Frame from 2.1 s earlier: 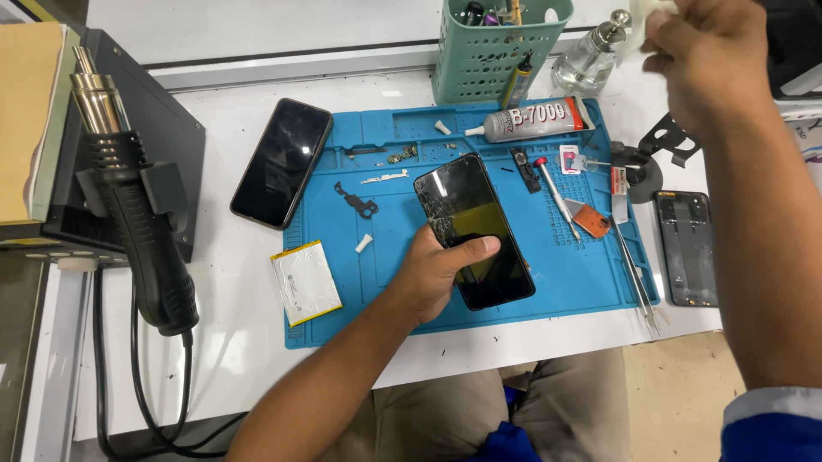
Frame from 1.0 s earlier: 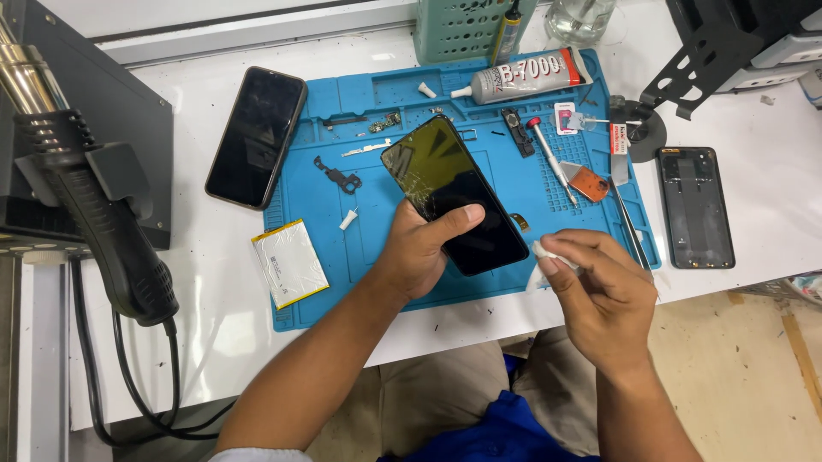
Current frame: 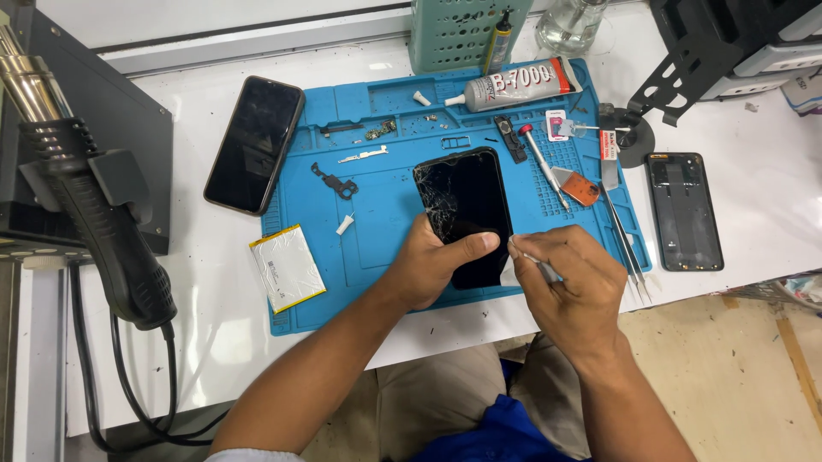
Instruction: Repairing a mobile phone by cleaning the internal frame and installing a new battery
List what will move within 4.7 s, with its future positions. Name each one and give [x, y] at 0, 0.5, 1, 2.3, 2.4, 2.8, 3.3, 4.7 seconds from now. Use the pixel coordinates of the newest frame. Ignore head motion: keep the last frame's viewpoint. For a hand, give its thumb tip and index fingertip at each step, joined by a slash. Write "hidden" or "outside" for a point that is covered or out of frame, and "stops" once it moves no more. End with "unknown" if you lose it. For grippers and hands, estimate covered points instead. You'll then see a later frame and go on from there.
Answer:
phone with cracked screen and open back: [465, 216] [481, 231] [489, 239] [445, 197] [444, 199] [445, 200] [437, 192] [438, 185]
white tissue: [529, 259] [524, 238] [534, 212] [518, 261] [520, 259] [515, 248] [467, 269] [463, 240]
left hand: [496, 238]/[500, 209] [497, 255]/[506, 230] [511, 264]/[523, 244] [456, 205]/[454, 188] [454, 207]/[441, 204] [459, 206]/[452, 197] [447, 203]/[440, 188] [433, 179]/[426, 194]
right hand: [515, 245]/[515, 244] [525, 212]/[521, 209] [537, 183]/[533, 176] [523, 248]/[517, 241] [528, 244]/[522, 237] [520, 240]/[510, 244] [475, 263]/[462, 270] [465, 233]/[453, 226]

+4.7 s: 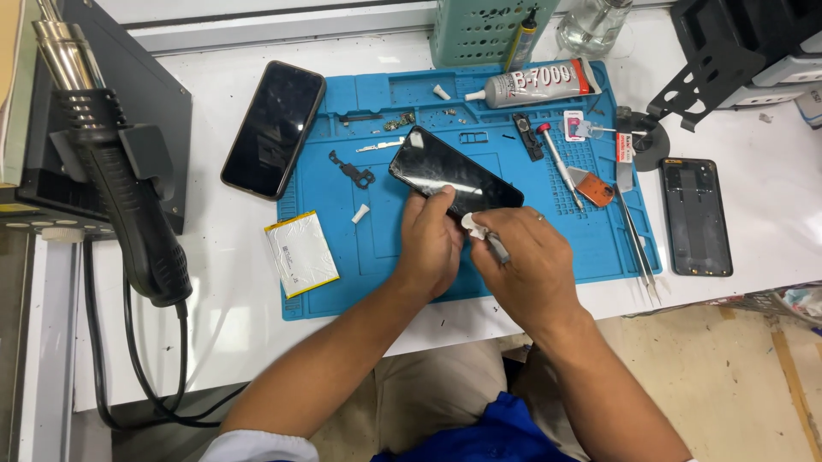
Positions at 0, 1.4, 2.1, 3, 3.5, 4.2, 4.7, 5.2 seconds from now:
phone with cracked screen and open back: [456, 177] [457, 188] [456, 187] [469, 187] [472, 194] [462, 193] [503, 238] [523, 249]
white tissue: [480, 232] [509, 247] [514, 247] [528, 262] [557, 251] [539, 268] [550, 259] [596, 247]
left hand: [451, 171]/[444, 186] [448, 199]/[448, 183] [442, 196]/[444, 183] [441, 190]/[449, 192] [441, 195]/[455, 191] [486, 211]/[472, 174] [529, 262]/[521, 207] [529, 280]/[522, 248]
right hand: [481, 226]/[471, 218] [507, 246]/[507, 245] [515, 247]/[515, 245] [519, 252]/[535, 250] [571, 235]/[586, 229] [530, 261]/[532, 251] [549, 238]/[554, 236] [599, 223]/[609, 226]

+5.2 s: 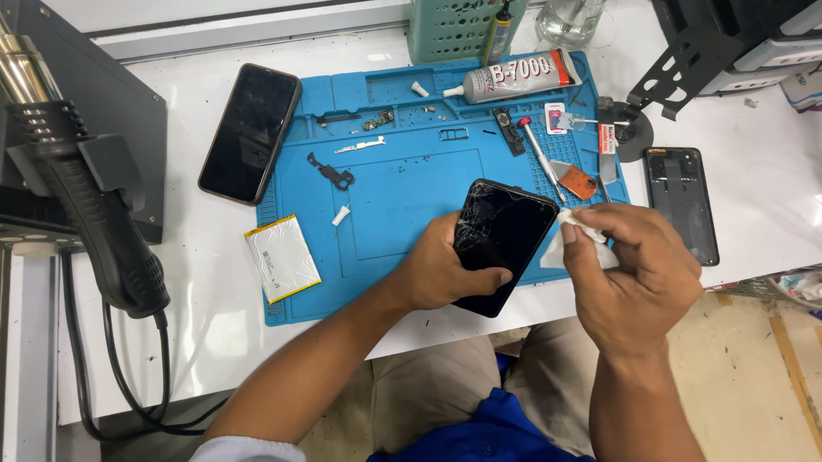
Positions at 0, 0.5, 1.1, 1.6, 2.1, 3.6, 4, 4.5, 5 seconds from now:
phone with cracked screen and open back: [501, 245] [503, 252] [504, 255] [461, 211] [475, 204] [504, 202] [508, 203] [511, 189] [465, 190]
white tissue: [572, 241] [568, 242] [563, 239] [647, 205] [596, 146] [597, 118] stops
left hand: [508, 276]/[501, 244] [507, 285]/[499, 258] [507, 287]/[496, 262] [467, 217]/[472, 191] [463, 201]/[479, 184] [463, 223]/[501, 201] [459, 246]/[507, 192] [479, 227]/[483, 170] [478, 220]/[491, 180]
right hand: [573, 217]/[583, 221] [578, 219]/[571, 222] [569, 216]/[565, 225] [670, 196]/[669, 183] [619, 137]/[611, 131] [527, 235]/[528, 206] [529, 237]/[533, 208] [533, 233]/[547, 203] [473, 259]/[514, 220]

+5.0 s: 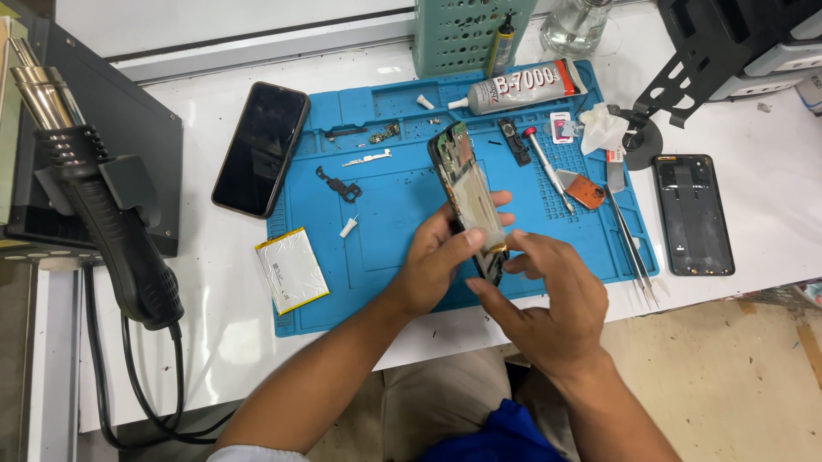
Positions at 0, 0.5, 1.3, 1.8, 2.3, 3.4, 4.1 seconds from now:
phone with cracked screen and open back: [469, 203] [473, 208] [490, 221] [487, 221] [490, 224] [507, 241] [513, 242]
left hand: [482, 232]/[495, 192] [446, 205]/[508, 201] [484, 239]/[510, 211] [486, 248]/[513, 222] [490, 255]/[517, 229] [496, 298]/[530, 280] [495, 274]/[517, 265]
right hand: [477, 271]/[517, 233] [522, 274]/[517, 257] [486, 249]/[485, 250] [503, 238]/[504, 263] [512, 237]/[510, 254] [517, 237]/[525, 222] [525, 249]/[535, 223]

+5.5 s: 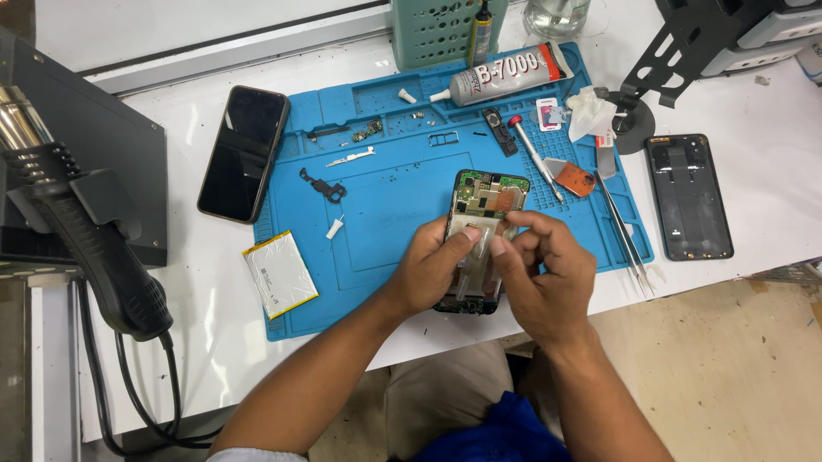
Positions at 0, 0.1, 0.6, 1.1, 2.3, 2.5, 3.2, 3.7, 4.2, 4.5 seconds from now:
phone with cracked screen and open back: [480, 241] [482, 245] [490, 256] [497, 266] [494, 271] [492, 272] [494, 272] [490, 275] stops
left hand: [488, 227]/[501, 255] [487, 224]/[499, 255] [492, 238]/[493, 270] [493, 244]/[489, 278] [492, 245]/[511, 267] [493, 245]/[516, 256] [488, 243]/[502, 263] [488, 236]/[489, 273] [482, 241]/[483, 273] [476, 246]/[472, 271]
right hand: [499, 239]/[510, 216] [529, 221]/[540, 201] [511, 233]/[532, 190] [510, 222]/[527, 203] [532, 221]/[520, 203] [532, 216]/[520, 206] [512, 240]/[516, 204] [507, 245]/[513, 210] stops

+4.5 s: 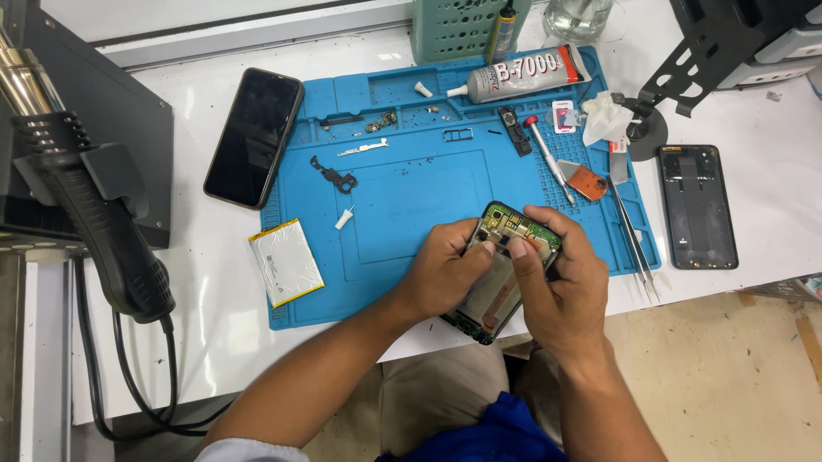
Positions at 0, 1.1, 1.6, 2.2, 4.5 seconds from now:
phone with cracked screen and open back: [500, 272] [510, 266] [509, 263] [519, 258] [493, 224]
left hand: [491, 243]/[487, 268] [520, 276]/[512, 255] [489, 247]/[514, 247] [486, 281]/[523, 226] [480, 255]/[489, 183]
right hand: [522, 246]/[527, 213] [533, 225]/[539, 193] [514, 245]/[541, 190] [508, 246]/[556, 185] outside

